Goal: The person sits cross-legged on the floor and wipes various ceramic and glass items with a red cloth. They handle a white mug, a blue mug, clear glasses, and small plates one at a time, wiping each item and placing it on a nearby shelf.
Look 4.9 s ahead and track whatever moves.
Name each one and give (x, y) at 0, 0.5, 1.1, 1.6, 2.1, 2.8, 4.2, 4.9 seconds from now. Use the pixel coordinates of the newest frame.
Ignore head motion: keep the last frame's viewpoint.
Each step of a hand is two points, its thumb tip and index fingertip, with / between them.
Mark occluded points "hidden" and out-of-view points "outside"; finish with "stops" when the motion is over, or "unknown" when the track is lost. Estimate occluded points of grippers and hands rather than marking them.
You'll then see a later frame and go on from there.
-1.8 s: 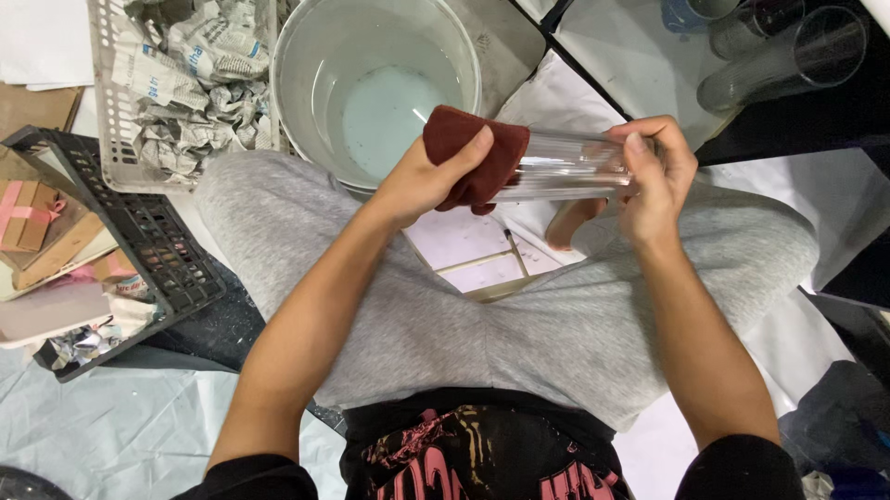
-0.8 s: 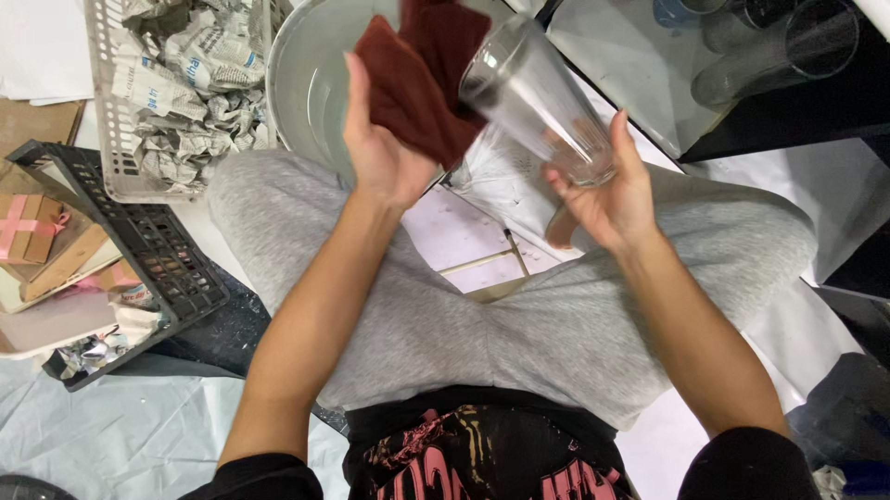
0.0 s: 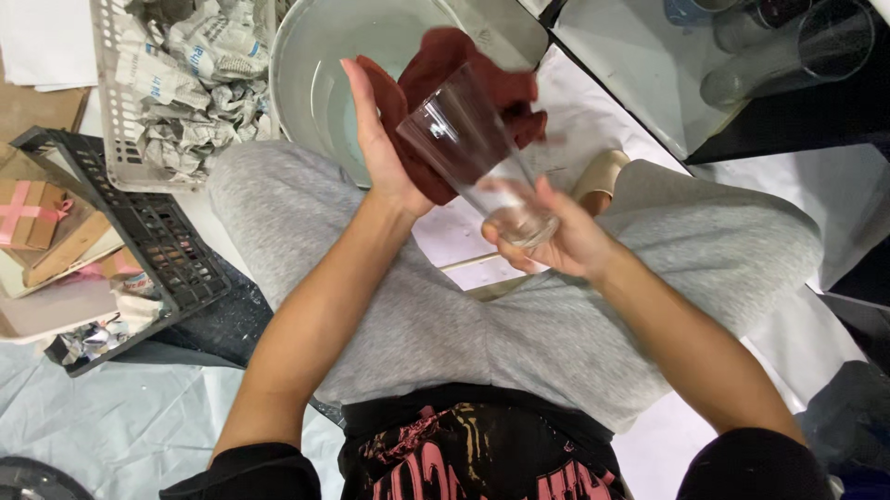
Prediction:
dark red cloth: (452, 104) (449, 138) (427, 142) (434, 139) (504, 192) (502, 132) (382, 123) (378, 117)
clear ribbed drinking glass: (477, 156) (474, 128) (464, 135) (468, 117) (565, 160) (720, 59) (732, 21) (732, 21)
left hand: (334, 67)/(473, 40) (398, 84)/(482, 90) (477, 108)/(493, 117) (504, 134)/(506, 141) (543, 180)/(543, 192) (385, 91)/(501, 54) (467, 192)/(444, 102) (438, 132)/(420, 65)
right hand: (544, 176)/(478, 183) (484, 194)/(524, 126) (483, 205)/(522, 146) (482, 209)/(535, 126) (557, 161)/(573, 122) (657, 64)/(746, 46) (673, 50)/(667, 44) (585, 45)/(572, 51)

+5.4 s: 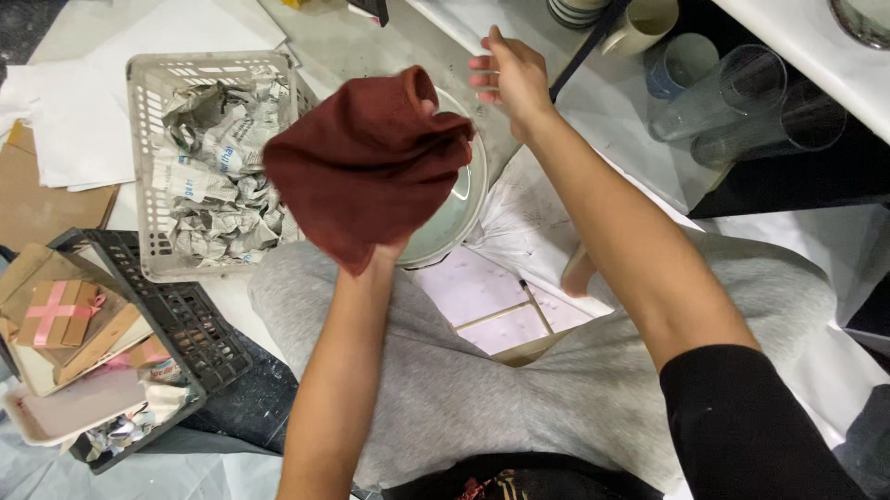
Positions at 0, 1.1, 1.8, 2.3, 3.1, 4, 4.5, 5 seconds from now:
dark red cloth: (369, 164) (383, 175) (357, 161) (416, 202) (436, 247) (440, 288) (454, 278) (448, 279)
blue floral patterned saucer: hidden hidden hidden (449, 147) (493, 221) (486, 277) (492, 276) (465, 231)
left hand: (386, 142)/(386, 113) (424, 166)/(416, 139) (377, 130)/(393, 138) (454, 195)/(456, 202) (477, 263)/(460, 207) (469, 273)/(475, 244) (459, 256)/(473, 254) (400, 237)/(418, 216)
right hand: (496, 29)/(485, 42) outside outside (463, 191)/(466, 218) (507, 260)/(506, 283) (513, 298)/(531, 317) (527, 249)/(530, 266) (508, 244)/(491, 249)

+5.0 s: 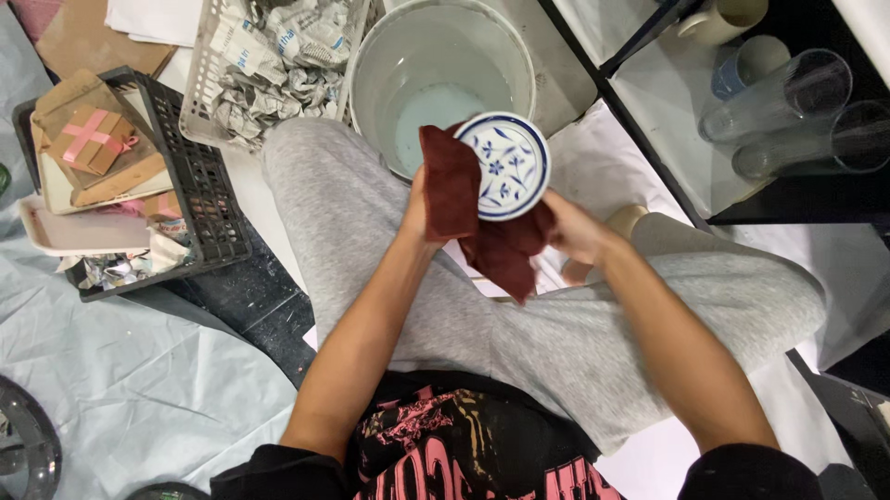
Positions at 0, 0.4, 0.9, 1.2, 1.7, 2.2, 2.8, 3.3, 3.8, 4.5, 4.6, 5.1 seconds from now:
dark red cloth: (470, 208) (460, 192) (464, 191) (486, 198) (487, 203) (497, 198) (508, 214) (519, 223) (495, 205) (501, 224) (502, 222) (521, 202)
blue floral patterned saucer: (499, 167) (499, 158) (505, 167) (519, 168) (509, 178) (517, 169) (527, 182) (545, 199) (531, 193) (530, 187) (535, 178) (628, 146)
left hand: (439, 151)/(460, 138) (456, 150)/(468, 136) (464, 157)/(472, 140) (488, 182)/(490, 174) (495, 186)/(492, 166) (483, 177)/(488, 172) (507, 199)/(508, 184) (509, 206)/(518, 189) (494, 184)/(491, 170) (477, 162)/(520, 163) stops
right hand: (536, 190)/(516, 197) (540, 197)/(524, 187) (527, 188)/(541, 166) (539, 177)/(537, 184) (519, 200)/(521, 178) (540, 167)/(534, 170) (537, 182)/(548, 198) (542, 192)/(563, 201) (558, 186)/(566, 165) (567, 191)/(569, 192) (574, 185)/(575, 187) (658, 160)/(650, 165)

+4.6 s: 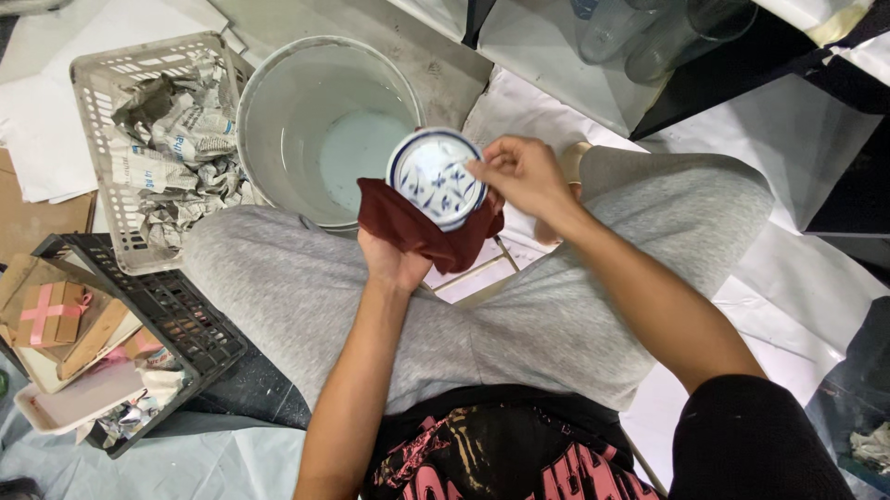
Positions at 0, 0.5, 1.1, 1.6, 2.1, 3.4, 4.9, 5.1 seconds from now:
dark red cloth: (424, 233) (430, 208) (480, 250) (503, 266) (507, 269) (256, 173) (254, 208) (260, 174)
blue floral patterned saucer: (437, 178) (514, 102) (699, 202) (731, 150) (720, 103) hidden hidden hidden
left hand: (369, 191)/(412, 170) (368, 198)/(410, 170) (420, 214)/(480, 214) (456, 222)/(499, 222) (477, 218)/(526, 213) (194, 173)/(232, 131) (182, 181)/(224, 146) (189, 162)/(234, 130)
right hand: (473, 168)/(479, 167) (548, 102)/(547, 109) (776, 210)/(761, 210) (763, 175)/(764, 184) (738, 130)/(727, 126) outside outside outside

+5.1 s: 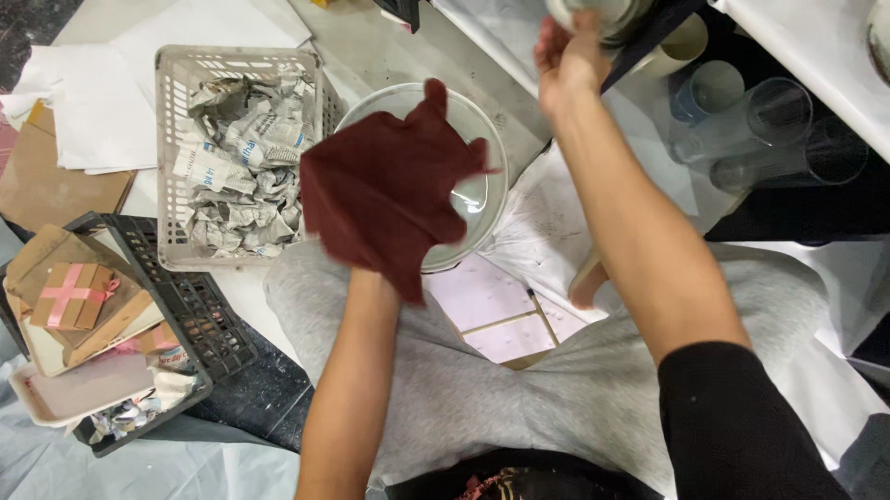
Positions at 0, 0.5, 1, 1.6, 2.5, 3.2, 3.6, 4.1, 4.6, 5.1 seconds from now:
dark red cloth: (392, 187) (433, 252) (459, 291) (465, 289) (498, 261) (499, 254) stops
plain white saucer: (591, 11) (462, 200) (503, 261) (504, 258) (505, 267) (513, 276) (507, 268) (527, 269) (512, 260) (519, 265)
left hand: (335, 162)/(378, 140) (391, 182)/(447, 167) (415, 204)/(536, 218) (446, 203)/(526, 203) (472, 216)/(526, 206) (498, 235)/(534, 202) (502, 228)/(516, 211) (503, 209)/(551, 216) (484, 200)/(548, 211) (494, 203)/(553, 200)
right hand: (583, 9)/(563, 19) (488, 227)/(481, 251) (547, 257)/(543, 261) (582, 231)/(556, 223) (497, 348)/(499, 277) (501, 321)/(512, 243) (513, 315)/(510, 272) (512, 317)/(537, 232) (511, 310)/(514, 280) (503, 308)/(524, 237)

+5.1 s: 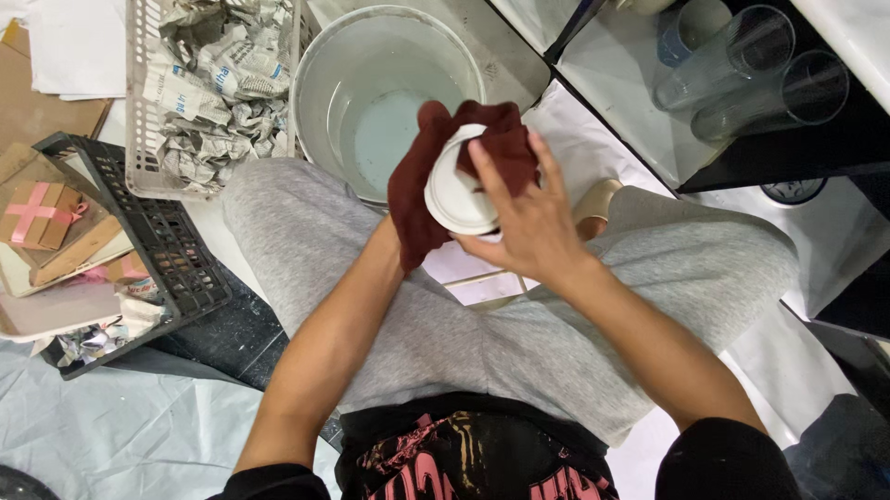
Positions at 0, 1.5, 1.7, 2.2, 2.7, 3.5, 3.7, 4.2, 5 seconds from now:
dark red cloth: (445, 167) (458, 166) (462, 188) (466, 216) (470, 183) (461, 144) (473, 185) (486, 190) (465, 180)
plain white saucer: (469, 181) (507, 168) (509, 188) (512, 208) (515, 161) (507, 179) (519, 190) (515, 225) (508, 175)
left hand: (441, 109)/(504, 110) (481, 186)/(487, 173) (473, 212)/(492, 184) (476, 229)/(486, 211) (487, 189)/(490, 167) (473, 183)/(475, 151) (482, 187)/(495, 169) (489, 213)/(504, 182) (470, 179)/(480, 165)
right hand: (456, 232)/(473, 148) (546, 158)/(544, 166) (551, 166)/(544, 174) (550, 169)/(535, 176) (542, 155)/(550, 120) (531, 172)/(546, 123) (536, 169)/(553, 113) (540, 158)/(522, 129) (534, 165)/(529, 130)

